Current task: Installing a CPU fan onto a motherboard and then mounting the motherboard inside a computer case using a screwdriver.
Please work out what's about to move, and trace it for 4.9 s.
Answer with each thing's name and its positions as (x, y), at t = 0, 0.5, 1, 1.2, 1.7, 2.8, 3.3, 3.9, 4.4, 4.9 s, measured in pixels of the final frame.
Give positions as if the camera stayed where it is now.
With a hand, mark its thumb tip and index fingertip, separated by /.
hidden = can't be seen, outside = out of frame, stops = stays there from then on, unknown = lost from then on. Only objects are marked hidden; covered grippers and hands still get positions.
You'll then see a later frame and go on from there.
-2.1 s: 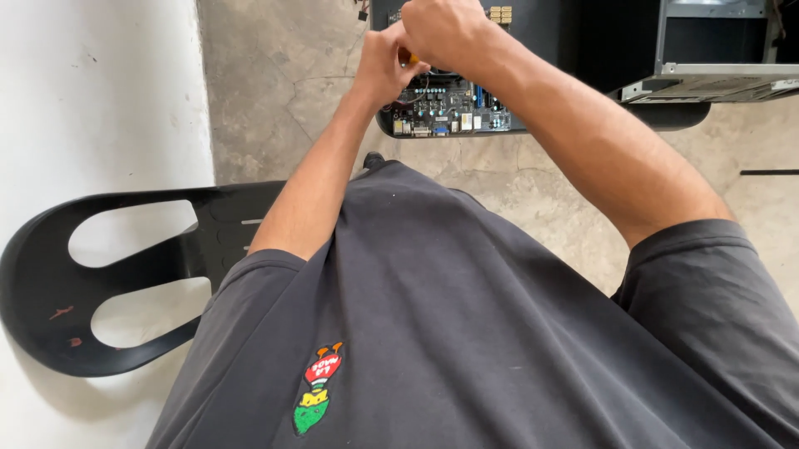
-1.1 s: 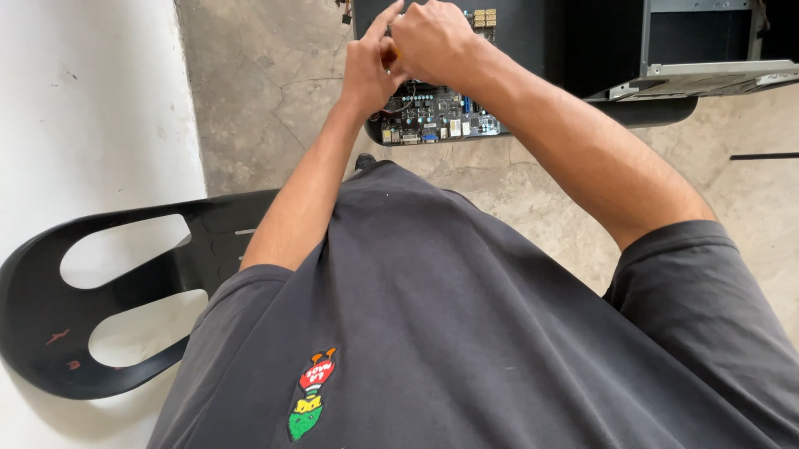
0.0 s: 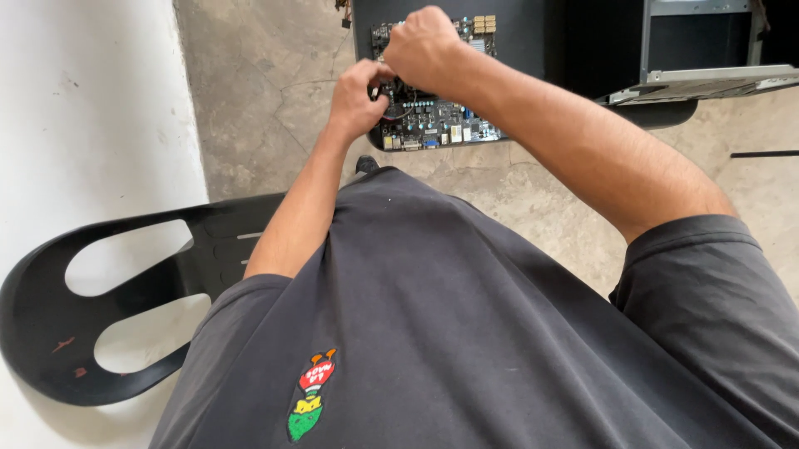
yellow-handled screwdriver: hidden hidden (467, 13) (473, 30) (470, 36) (525, 8) (550, 109) (594, 55) outside outside
left hand: (387, 94)/(393, 75) (400, 93)/(392, 90) (382, 73)/(388, 79) (393, 61)/(389, 80) (394, 66)/(392, 73) (457, 4)/outside unknown
right hand: (397, 61)/(418, 62) (412, 60)/(418, 69) (471, 50)/(476, 37) (460, 56)/(458, 62) (454, 64)/(451, 63) (517, 23)/(523, 43) (563, 111)/(556, 126) (603, 64)/(588, 56) outside (595, 15)/outside

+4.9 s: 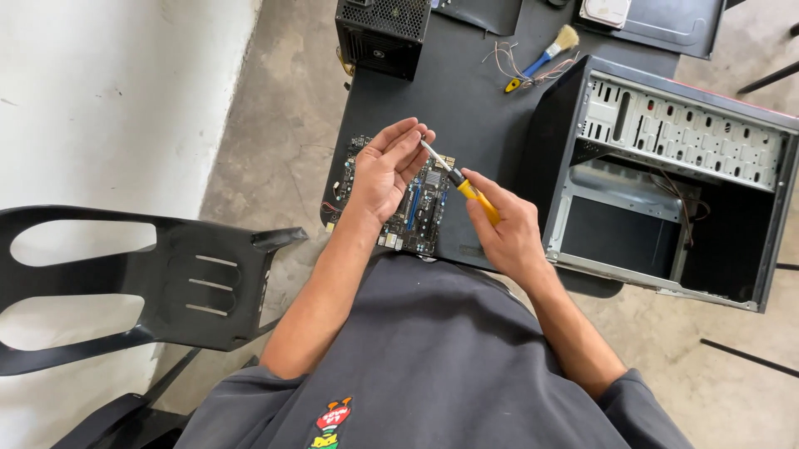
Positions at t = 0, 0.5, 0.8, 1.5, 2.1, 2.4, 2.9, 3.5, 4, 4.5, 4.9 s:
yellow-handled screwdriver: (459, 181) (463, 189) (471, 187) (451, 163) (436, 161) (431, 163) (421, 167) (410, 163) hidden hidden hidden
small dark screw: (421, 138) (422, 155) (430, 167) hidden hidden hidden hidden hidden hidden hidden hidden
left hand: (415, 134)/(414, 120) (421, 152)/(417, 136) (432, 167)/(434, 154) (418, 169)/(427, 158) (402, 156)/(419, 160) (401, 156)/(417, 163) (401, 158)/(416, 169) (413, 171)/(401, 174) (402, 211)/(401, 170) (398, 203)/(400, 169) (396, 206)/(402, 170)
right hand: (473, 200)/(466, 168) (476, 209)/(466, 184) (486, 198)/(470, 180) (448, 166)/(454, 163) (436, 163)/(437, 161) (431, 166)/(432, 164) (430, 165)/(428, 167) (421, 160)/(418, 154) (416, 155)/(409, 149) (414, 150)/(411, 149) (420, 157)/(422, 161)

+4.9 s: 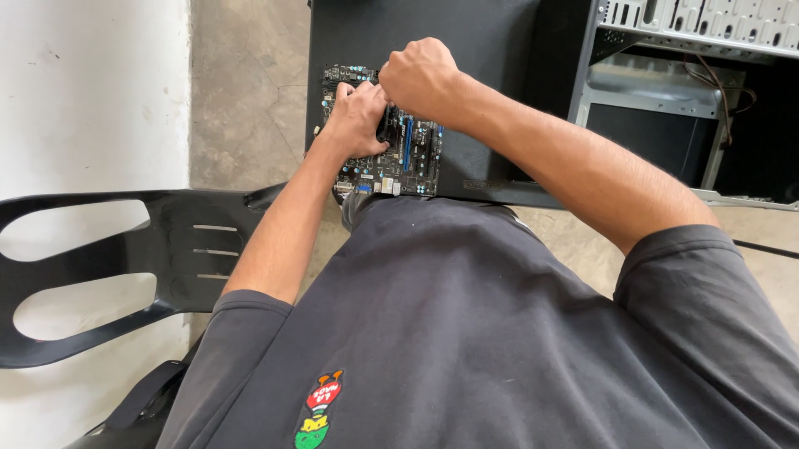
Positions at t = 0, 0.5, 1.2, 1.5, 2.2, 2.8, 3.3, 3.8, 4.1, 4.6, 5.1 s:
left hand: (386, 147)/(386, 104) (390, 145)/(385, 105) (391, 150)/(397, 107) (391, 150)/(383, 112) (388, 148)/(386, 104) (387, 149)/(385, 123) (384, 150)/(385, 118) (384, 150)/(381, 124) (385, 147)/(378, 126) (383, 148)/(374, 126) (386, 148)/(386, 121)
right hand: (404, 85)/(407, 90) (401, 85)/(402, 87) (403, 85)/(403, 85) (389, 82)/(391, 89) (400, 81)/(396, 91) (388, 101)/(387, 89) (397, 88)/(401, 97) (391, 97)/(391, 92) (389, 94)/(391, 99) (395, 87)/(396, 95) (396, 95)/(395, 99)

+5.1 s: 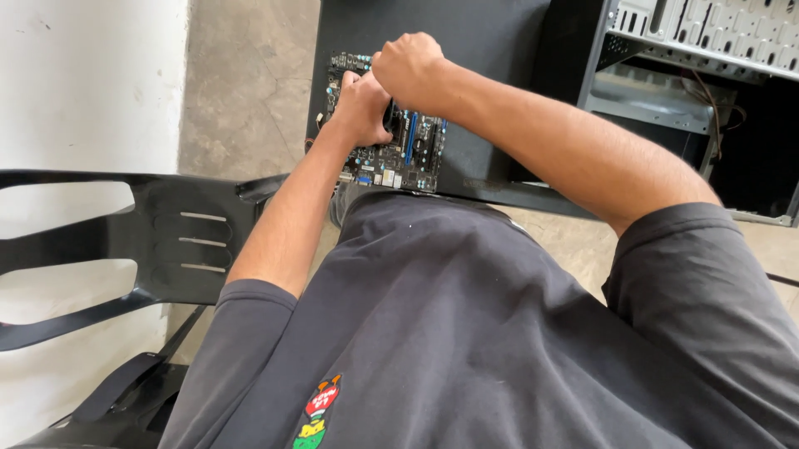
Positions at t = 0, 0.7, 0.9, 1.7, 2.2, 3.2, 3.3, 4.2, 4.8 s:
yellow-handled screwdriver: hidden hidden hidden hidden hidden hidden hidden (520, 114) (607, 304)
left hand: (389, 134)/(390, 107) (388, 135)/(388, 107) (388, 136)/(381, 115) (387, 138)/(384, 108) (391, 139)/(380, 115) (391, 138)/(397, 100) (389, 135)/(391, 107) (426, 125)/(438, 49) outside
right hand: (404, 79)/(403, 83) (394, 81)/(380, 68) (395, 73)/(402, 86) (401, 76)/(400, 81) (402, 76)/(409, 87) (409, 93)/(409, 85) (409, 98)/(403, 83) (518, 127)/(522, 127) (599, 301)/(603, 298)

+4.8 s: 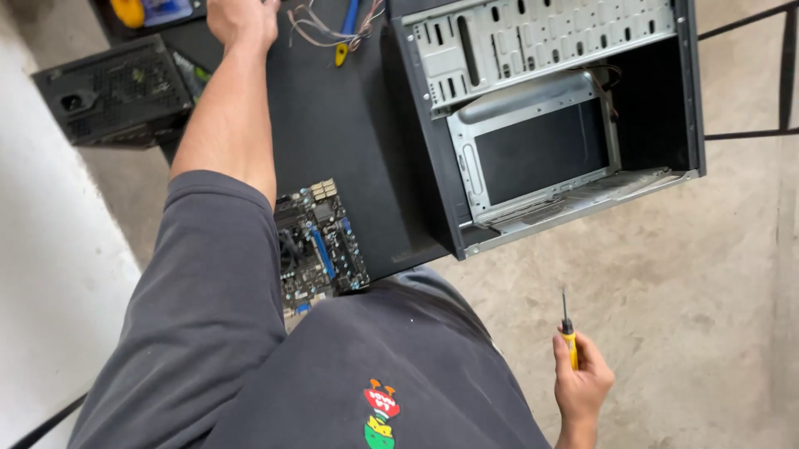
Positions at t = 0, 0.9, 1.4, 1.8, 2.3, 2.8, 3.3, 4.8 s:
yellow-handled screwdriver: (568, 334) (452, 274) (408, 348) (439, 399) (430, 421) (416, 389) (381, 303) (313, 241)
small dark screw: hidden (377, 271) (341, 367) (381, 411) (375, 414) (361, 405) (347, 332) hidden
left hand: (272, 3)/(264, 7) (362, 264)/(368, 260) (338, 370)/(338, 366) (385, 411)/(382, 403) (373, 419)/(373, 405) (363, 404)/(355, 397) (350, 335)/(336, 322) (296, 275)/(294, 268)
right hand: (559, 336)/(563, 328) (463, 293)/(451, 270) (425, 360)/(407, 342) (453, 409)/(436, 389) (445, 431)/(428, 411) (433, 398)/(415, 379) (387, 304)/(388, 281) (302, 261)/(309, 256)

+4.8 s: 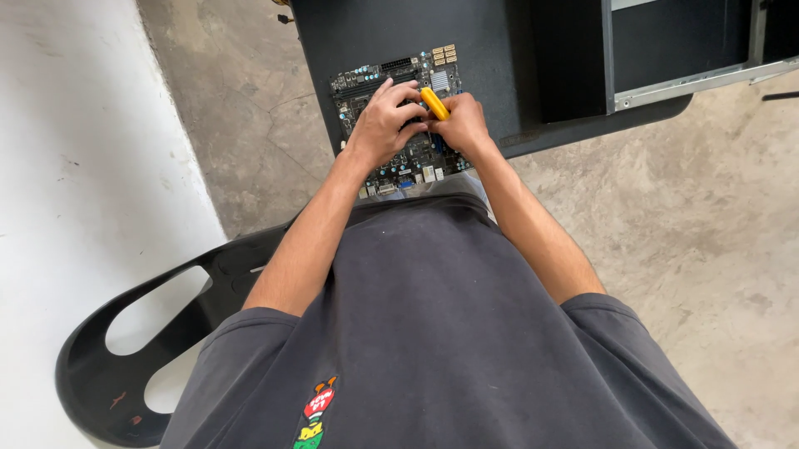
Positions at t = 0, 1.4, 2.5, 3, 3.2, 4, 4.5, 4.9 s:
yellow-handled screwdriver: (433, 105) (463, 117) (447, 122) (430, 111) (431, 112) (419, 127) (430, 118) (425, 118)
left hand: (425, 126)/(425, 117) (415, 124)/(420, 118) (416, 124)/(419, 118) (417, 122)/(421, 115) (440, 134)/(432, 106) (439, 131)/(440, 104) (440, 124)/(433, 84) (431, 129)/(439, 85)
right hand: (419, 126)/(426, 123) (441, 112)/(448, 117) (423, 122)/(431, 122) (414, 128)/(418, 77) (430, 109)/(442, 107) (417, 107)/(442, 116) (427, 126)/(436, 99) (435, 116)/(434, 111)

